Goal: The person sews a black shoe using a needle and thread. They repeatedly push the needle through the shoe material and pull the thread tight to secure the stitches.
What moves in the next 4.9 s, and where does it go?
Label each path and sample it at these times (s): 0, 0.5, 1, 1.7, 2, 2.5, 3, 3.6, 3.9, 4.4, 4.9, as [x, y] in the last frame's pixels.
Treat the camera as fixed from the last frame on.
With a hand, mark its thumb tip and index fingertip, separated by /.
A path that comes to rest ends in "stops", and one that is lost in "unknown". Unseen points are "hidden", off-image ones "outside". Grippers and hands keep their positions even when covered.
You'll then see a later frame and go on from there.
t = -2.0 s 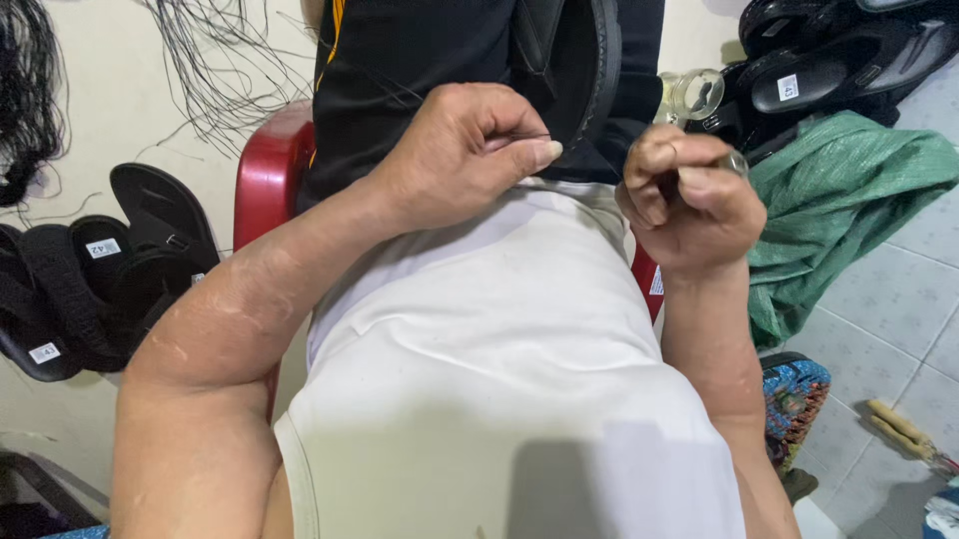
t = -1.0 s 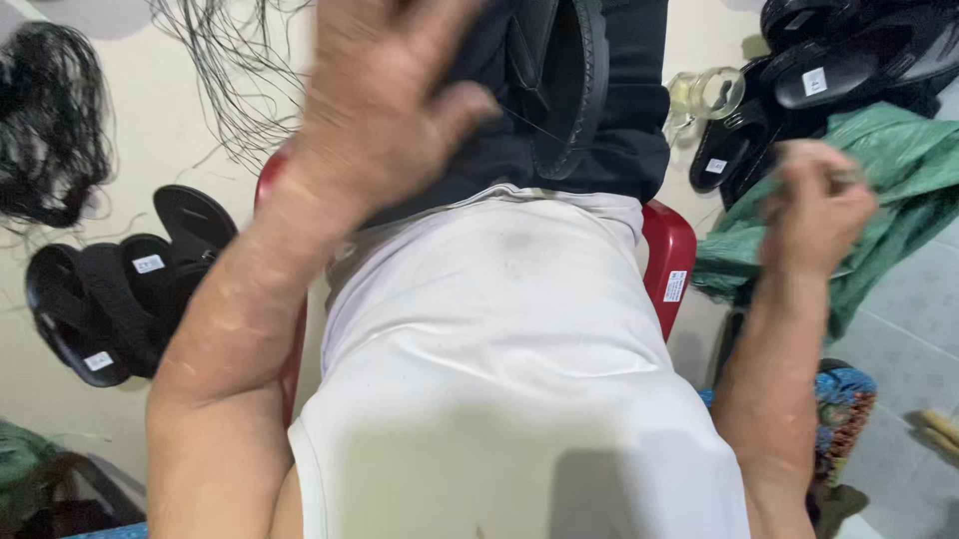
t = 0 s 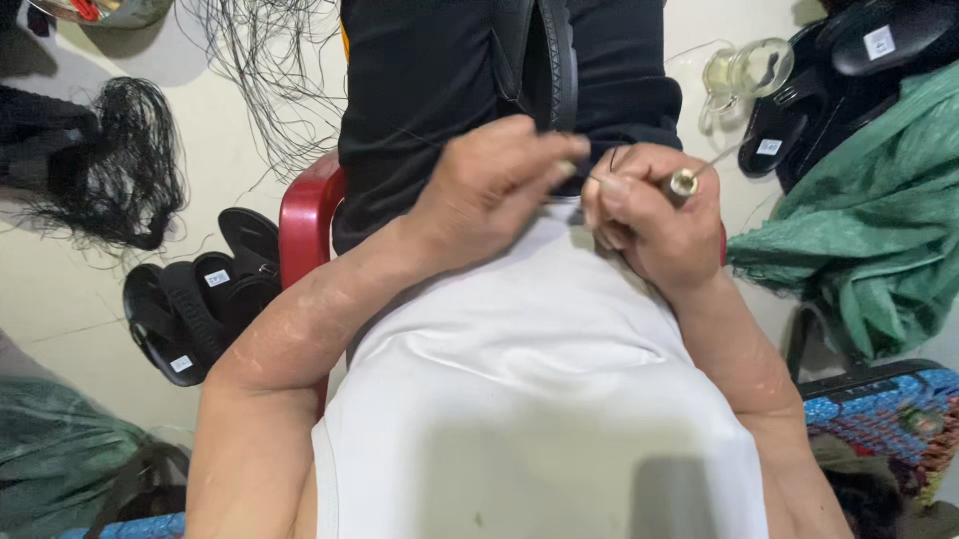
stitching awl with brass ferrule: [683, 183] [615, 185] [633, 163] [615, 147] [619, 140] [624, 161] [661, 190] [727, 170] [717, 131] outside [890, 127]
black sandal: [536, 67] [536, 67] [544, 75] [550, 73] [530, 56] [559, 68] [548, 66] stops
black sewing thread: [593, 171] [470, 137] [418, 115] [546, 144] [527, 108] [567, 136] [572, 139] [579, 141] [566, 159] [637, 120] [536, 114]
left hand: [564, 166]/[585, 149] [234, 54]/[179, 12] [574, 173]/[551, 125] [550, 141]/[522, 141] [515, 97]/[546, 90] [564, 143]/[555, 145] [533, 119]/[532, 115] [541, 134]/[528, 143] [545, 152]/[526, 176] [513, 99]/[495, 142] unknown
right hand: [604, 183]/[616, 212] [604, 191]/[601, 167] [623, 144]/[606, 161] [607, 141]/[609, 135] [600, 138]/[612, 134] [613, 166]/[624, 151] [596, 183]/[626, 145] [664, 194]/[650, 184] [630, 171]/[609, 145] [891, 14]/[900, 35] [815, 112]/[821, 120]

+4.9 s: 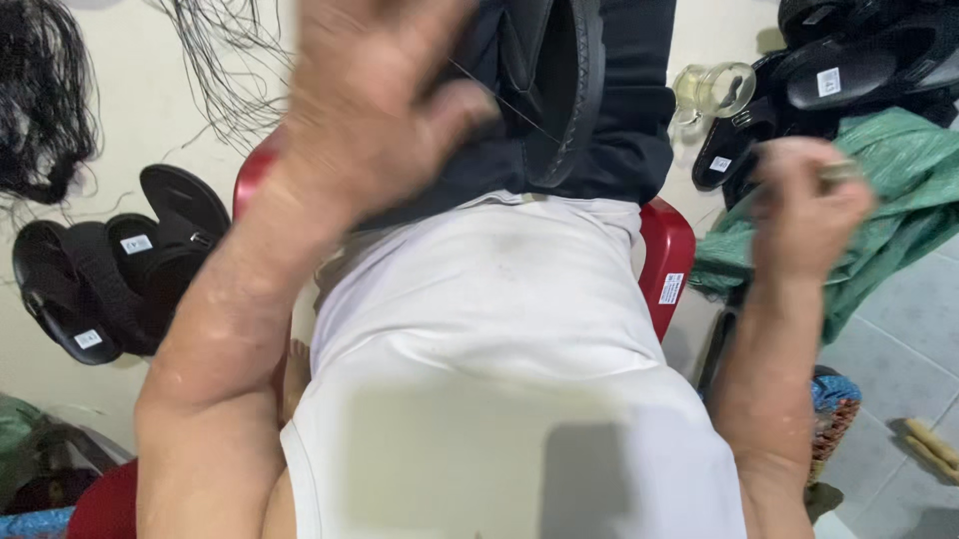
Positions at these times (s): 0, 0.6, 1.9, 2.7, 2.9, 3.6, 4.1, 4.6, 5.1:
stitching awl with brass ferrule: [836, 174] [690, 134] [626, 158] [629, 159] [637, 160] [687, 210] [685, 167] [760, 109] [898, 65]
black sandal: [551, 82] [551, 82] [556, 63] [563, 25] [576, 3] outside [563, 19] stops
black sewing thread: [517, 114] [586, 139] [400, 86] [542, 119] [575, 77] [616, 143] [593, 140] [601, 143] [590, 135]
right hand: [776, 150]/[779, 158] [637, 151]/[649, 173] [634, 152]/[619, 163] [620, 155]/[619, 150] [619, 154]/[621, 147] [673, 214]/[672, 199] [598, 203]/[621, 208] [677, 163]/[640, 142] [831, 61]/[848, 60]

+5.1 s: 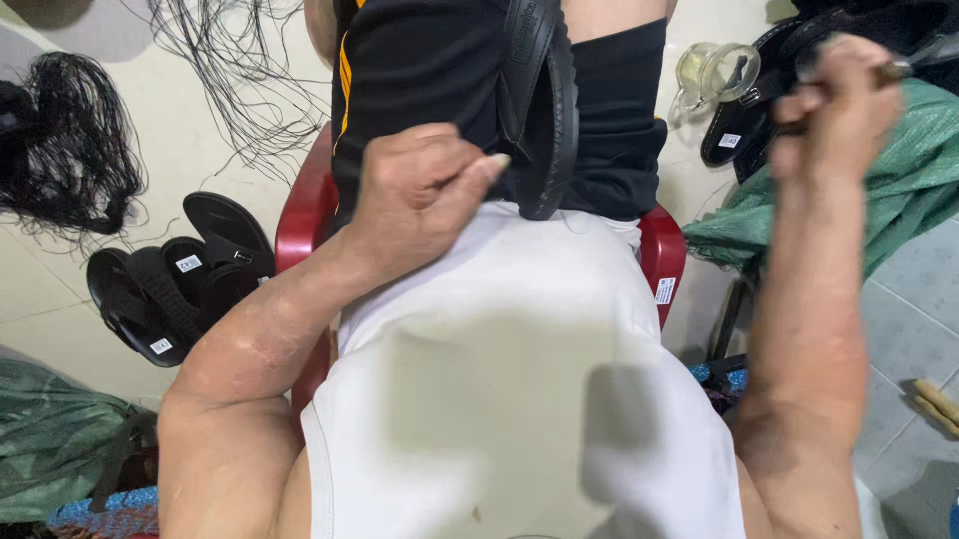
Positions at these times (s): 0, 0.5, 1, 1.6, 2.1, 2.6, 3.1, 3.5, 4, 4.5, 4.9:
stitching awl with brass ferrule: [892, 70] [784, 148] [675, 142] [642, 197] [603, 198] [614, 186] [606, 185] [605, 185] [669, 248] [662, 194] [743, 158]
black sewing thread: [577, 172] [503, 164] [554, 181] [425, 169] [508, 182] [508, 182] [527, 174] [548, 165] [606, 205] [581, 193] [590, 195]
left hand: [499, 155]/[467, 190] [486, 189]/[461, 109] [503, 178]/[496, 204] [302, 127]/[302, 146] [525, 207]/[509, 145] [563, 202]/[551, 141] [530, 186]/[527, 193] [545, 161]/[543, 150] [553, 175]/[564, 150] [553, 165]/[552, 183] [546, 185]/[539, 192]
right hand: [825, 65]/[842, 64] [742, 133]/[737, 142] [629, 170]/[629, 201] [640, 205]/[630, 173] [601, 203]/[591, 193] [592, 184]/[587, 181] [603, 184]/[598, 171] [593, 186]/[599, 175] [639, 245]/[644, 228] [593, 234]/[607, 232] [691, 205]/[652, 196]

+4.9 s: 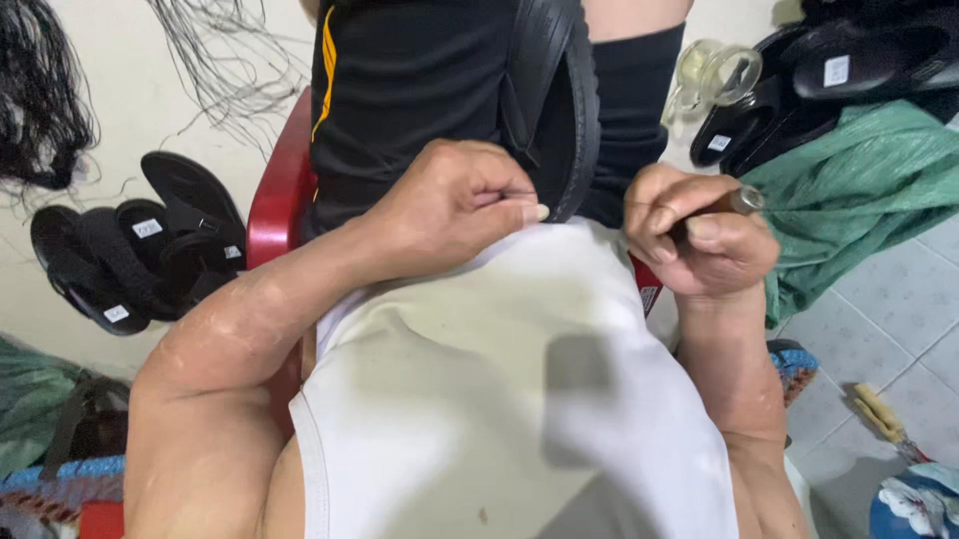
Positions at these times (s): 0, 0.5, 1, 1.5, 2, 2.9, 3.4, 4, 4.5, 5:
stitching awl with brass ferrule: [746, 199] [841, 93] [868, 138] [699, 152] [685, 208] [607, 208] [630, 206] [589, 198] [602, 198] [632, 227]
black sewing thread: [587, 216] [624, 150] [472, 148] [560, 187] [562, 197] [463, 165] [463, 165] [505, 162] [547, 160] [591, 190]
left hand: [543, 203]/[536, 209] [523, 176]/[501, 199] [410, 125]/[319, 3] [513, 167]/[502, 204] [516, 195]/[503, 200] [277, 97]/[225, 66] [566, 222]/[563, 151] [556, 216]/[544, 158] [526, 157]/[549, 154] [561, 187]/[574, 161]
right hand: [688, 239]/[650, 226] [753, 91]/[767, 85] [829, 114]/[825, 134] [653, 168]/[639, 198] [666, 239]/[632, 205] [597, 216]/[598, 201] [630, 214]/[616, 205] [579, 192]/[578, 189] [592, 198]/[600, 190] [624, 234]/[628, 212]

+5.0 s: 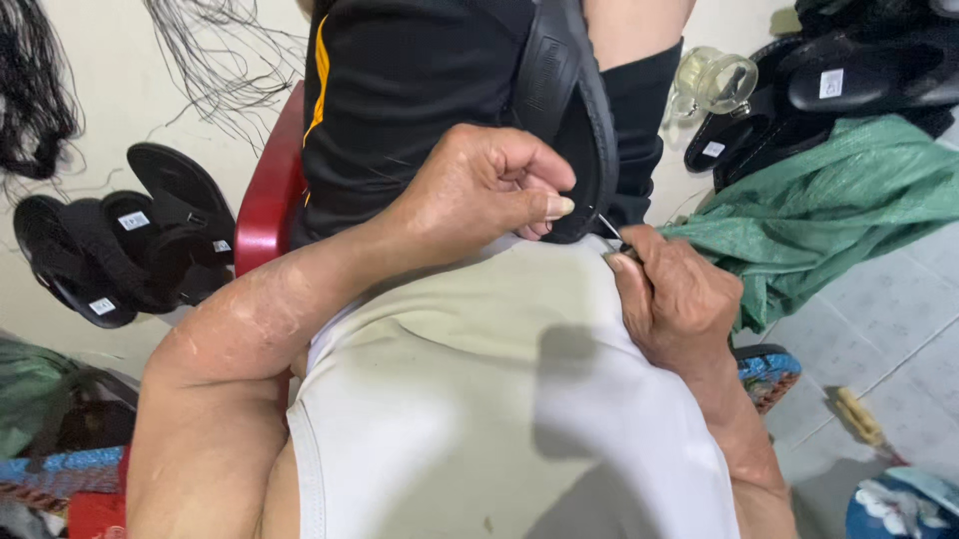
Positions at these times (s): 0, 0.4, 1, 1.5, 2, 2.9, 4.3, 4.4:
stitching awl with brass ferrule: [625, 246] [638, 270] [707, 269] [676, 205] [926, 154] [675, 158] [637, 213] [639, 213]
black sewing thread: [586, 208] [585, 221] [586, 228] [570, 215] [441, 150] [548, 200] [547, 185] [547, 185]
left hand: [556, 206]/[569, 180] [537, 177]/[538, 116] [541, 190]/[541, 199] [548, 226]/[555, 235] [214, 25]/[243, 50] [517, 203]/[505, 235] [571, 235]/[559, 154] [569, 231]/[562, 157]
right hand: [617, 252]/[621, 230] [613, 273]/[624, 246] [635, 280]/[623, 265] [594, 196]/[602, 193] [888, 146]/[893, 142] [619, 179]/[630, 208] [630, 206]/[615, 207] [632, 209]/[613, 207]

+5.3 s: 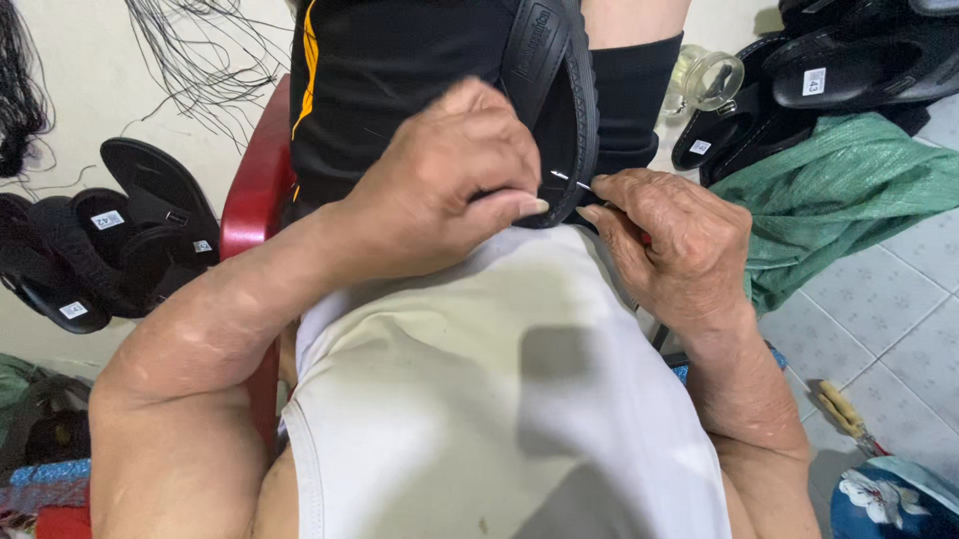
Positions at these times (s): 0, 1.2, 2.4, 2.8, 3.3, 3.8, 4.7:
stitching awl with brass ferrule: [611, 198] [638, 229] [900, 106] [733, 183] [699, 129] [702, 192] [629, 185]
black sewing thread: [542, 187] [576, 192] [602, 158] [536, 168] [563, 174] [478, 149] [398, 134]
left hand: [550, 194]/[525, 193] [533, 163]/[545, 155] [414, 100]/[405, 131] [518, 184]/[494, 106] [530, 143]/[519, 177] [398, 127]/[397, 138] [575, 214]/[559, 129]
right hand: [586, 200]/[602, 191] [574, 218]/[597, 196] [854, 85]/[859, 82] [685, 166]/[674, 159] [650, 152]/[639, 185] [673, 201]/[655, 172] [630, 191]/[622, 183]

